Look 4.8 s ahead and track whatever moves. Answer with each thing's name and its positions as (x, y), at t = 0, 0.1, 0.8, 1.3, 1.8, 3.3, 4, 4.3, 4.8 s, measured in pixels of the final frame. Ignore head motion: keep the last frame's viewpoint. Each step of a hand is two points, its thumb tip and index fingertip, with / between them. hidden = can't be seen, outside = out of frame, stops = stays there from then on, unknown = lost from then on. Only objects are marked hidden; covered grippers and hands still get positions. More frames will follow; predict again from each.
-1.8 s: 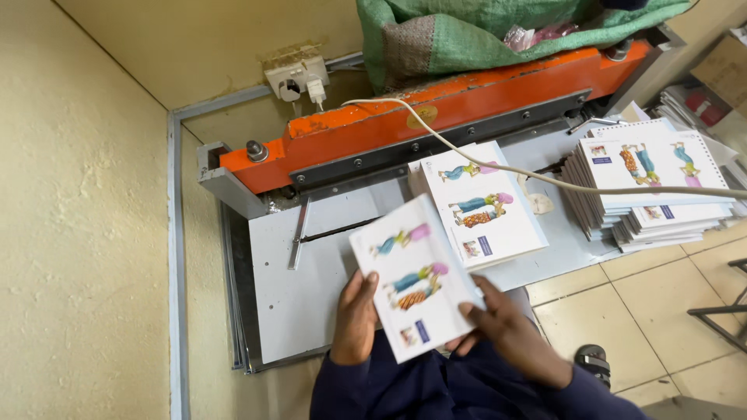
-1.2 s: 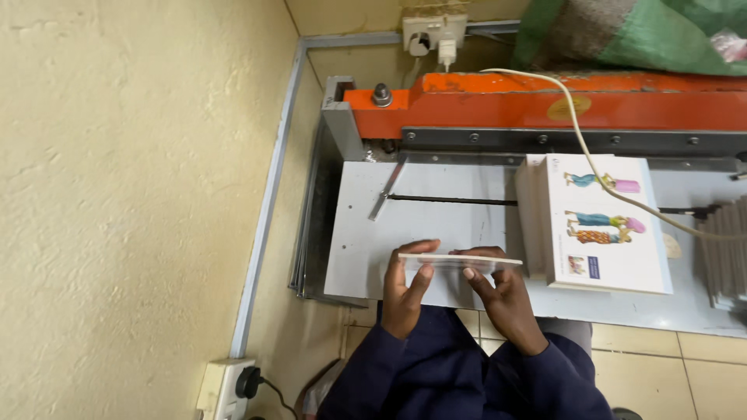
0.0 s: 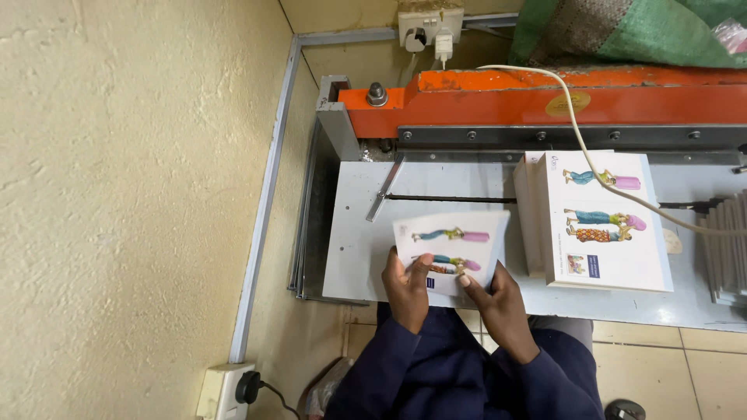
illustrated booklet of loose sheets: (451, 251) (442, 234) (443, 200) (441, 190) (441, 183) (454, 256) outside outside outside
left hand: (428, 255)/(418, 242) (423, 240)/(415, 227) (411, 228)/(405, 221) (407, 216)/(401, 201) (407, 212)/(401, 195) (430, 283)/(429, 261) (484, 265)/(493, 249) (444, 259)/(451, 253) (445, 261)/(454, 257)
right hand: (463, 277)/(468, 263) (476, 276)/(471, 269) (472, 228)/(470, 219) (470, 215)/(478, 198) (470, 211)/(479, 193) (502, 296)/(503, 263) outside outside outside

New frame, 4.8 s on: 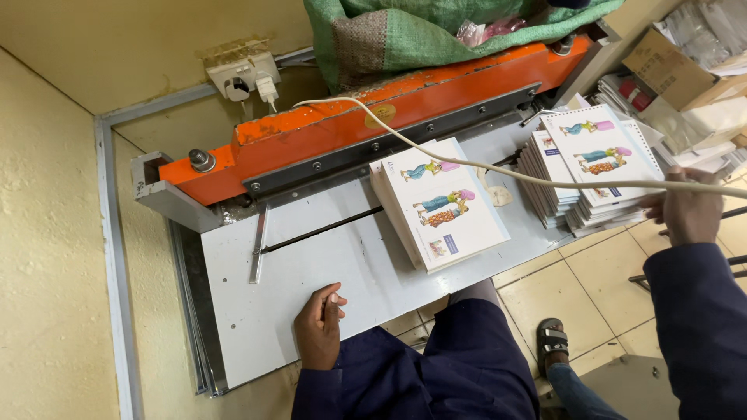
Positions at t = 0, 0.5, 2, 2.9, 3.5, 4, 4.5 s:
left hand: (331, 296)/(340, 286) (459, 265)/(450, 239) (469, 242)/(452, 233) (464, 240)/(451, 227) (467, 241)/(450, 228) (456, 238)/(448, 225) (461, 246)/(448, 232)
right hand: (676, 165)/(670, 171) (482, 255)/(479, 234) (490, 230)/(483, 226) (499, 232)/(497, 229) (487, 246)/(494, 244) (509, 232)/(521, 227) (486, 250)/(497, 242)

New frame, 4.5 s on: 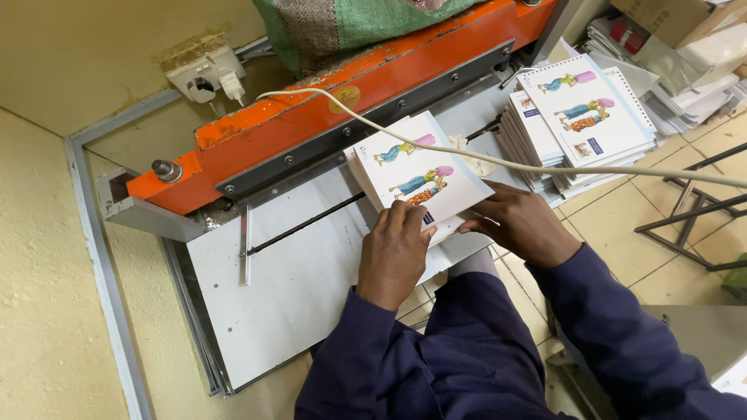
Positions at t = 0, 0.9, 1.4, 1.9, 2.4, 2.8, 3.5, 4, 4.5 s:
illustrated booklet of loose sheets: (421, 176) (419, 176) (420, 175) (419, 175) (421, 180) (393, 215) (306, 289) (320, 297) (288, 314)
left hand: (434, 225)/(422, 211) (433, 221)/(420, 210) (432, 221)/(420, 211) (434, 221)/(421, 210) (431, 229)/(421, 215) (319, 260)/(331, 232) (285, 315)/(275, 287) (294, 314)/(293, 310) (276, 333)/(264, 309)
right hand: (465, 224)/(475, 214) (462, 222)/(470, 213) (468, 226)/(471, 211) (474, 208)/(477, 206) (502, 168)/(459, 197) (448, 244)/(434, 225) (334, 285)/(328, 270) (343, 294)/(338, 287) (352, 289)/(311, 296)

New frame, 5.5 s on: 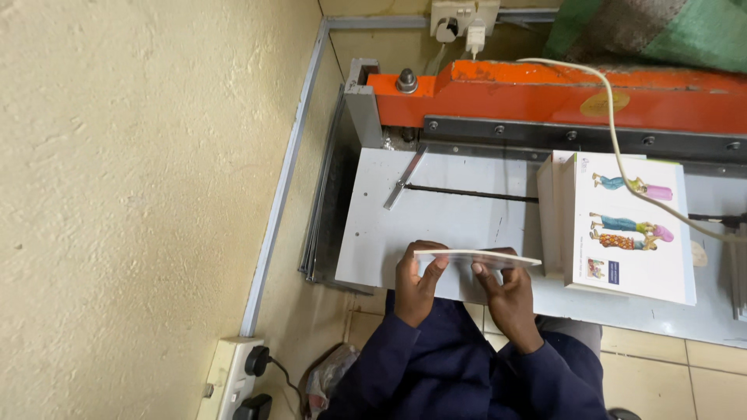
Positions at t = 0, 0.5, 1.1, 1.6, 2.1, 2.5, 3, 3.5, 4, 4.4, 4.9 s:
illustrated booklet of loose sheets: (476, 258) (476, 265) (465, 209) (468, 186) (464, 179) (465, 177) (467, 177) (468, 176) (465, 178) (470, 206) (498, 277)
left hand: (445, 256)/(445, 252) (449, 262)/(446, 263) (452, 210)/(441, 203) (434, 213)/(427, 206) (428, 202)/(421, 185) (427, 202)/(420, 187) (430, 200)/(422, 182) (429, 200)/(421, 182) (428, 200)/(420, 182) (431, 230)/(423, 212) (450, 293)/(452, 278)
right hand: (474, 266)/(481, 260) (478, 268)/(483, 265) (500, 253)/(498, 240) (494, 219)/(491, 209) (493, 208)/(501, 189) (492, 207)/(502, 188) (492, 207)/(501, 186) (493, 206)/(503, 184) (490, 206)/(500, 184) (498, 238)/(506, 217) (549, 315)/(537, 285)

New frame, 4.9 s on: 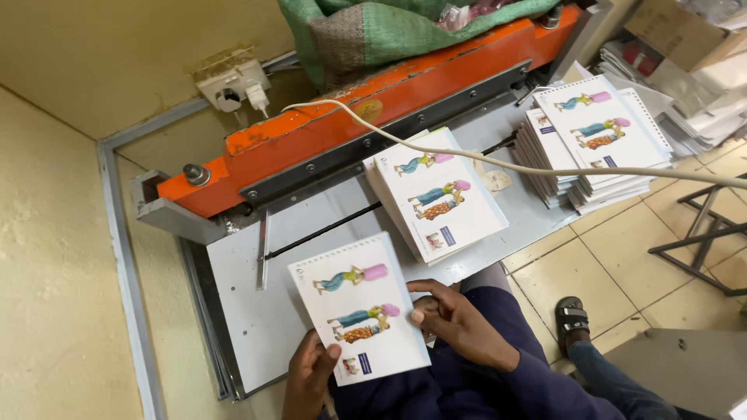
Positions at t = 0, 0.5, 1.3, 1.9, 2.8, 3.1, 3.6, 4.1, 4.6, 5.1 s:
illustrated booklet of loose sheets: (360, 310) (574, 167) (608, 125) (603, 131) stops
illustrated booklet of loose sheets: (440, 195) (440, 195) (440, 195) (440, 195) (435, 189) (437, 188) (437, 182) (438, 182) (436, 180) (438, 187)
left hand: (339, 345)/(342, 324) (310, 291)/(320, 281) (317, 296)/(323, 288) (350, 290)/(356, 279) (468, 243)/(449, 225) (466, 233)/(451, 223) (454, 226)/(445, 217) (455, 226)/(444, 214) (444, 229)/(442, 216) (460, 242)/(442, 219)
right hand: (414, 314)/(400, 290) (604, 192)/(598, 183) (642, 139)/(638, 153) (583, 195)/(586, 183) (473, 236)/(468, 226) (475, 230)/(473, 223) (501, 209)/(512, 193) (478, 237)/(479, 227) (484, 233)/(497, 217) (481, 226)/(486, 228)

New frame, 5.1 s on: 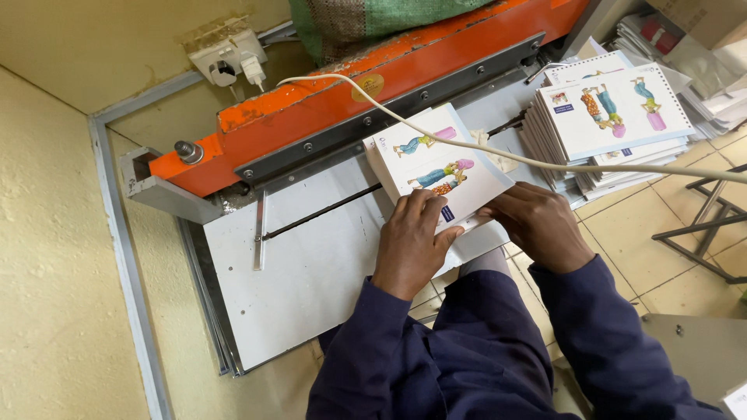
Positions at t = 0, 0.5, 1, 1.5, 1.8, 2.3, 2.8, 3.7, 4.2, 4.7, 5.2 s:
left hand: (460, 226)/(443, 202) (445, 214)/(443, 201) (448, 215)/(444, 201) (445, 217)/(443, 204) (448, 221)/(442, 205) (453, 218)/(442, 200) (452, 222)/(442, 199) (452, 218)/(442, 198) (447, 208)/(441, 195) (444, 202)/(441, 193) (432, 200)/(436, 192)
right hand: (483, 210)/(488, 211) (477, 222)/(481, 204) (476, 231)/(489, 198) (475, 225)/(487, 204) (484, 221)/(492, 213) (492, 199)/(493, 198) (492, 199)/(493, 199) (493, 199)/(490, 194) (486, 192)/(488, 186) (491, 193)/(493, 175) (519, 151)/(471, 175)

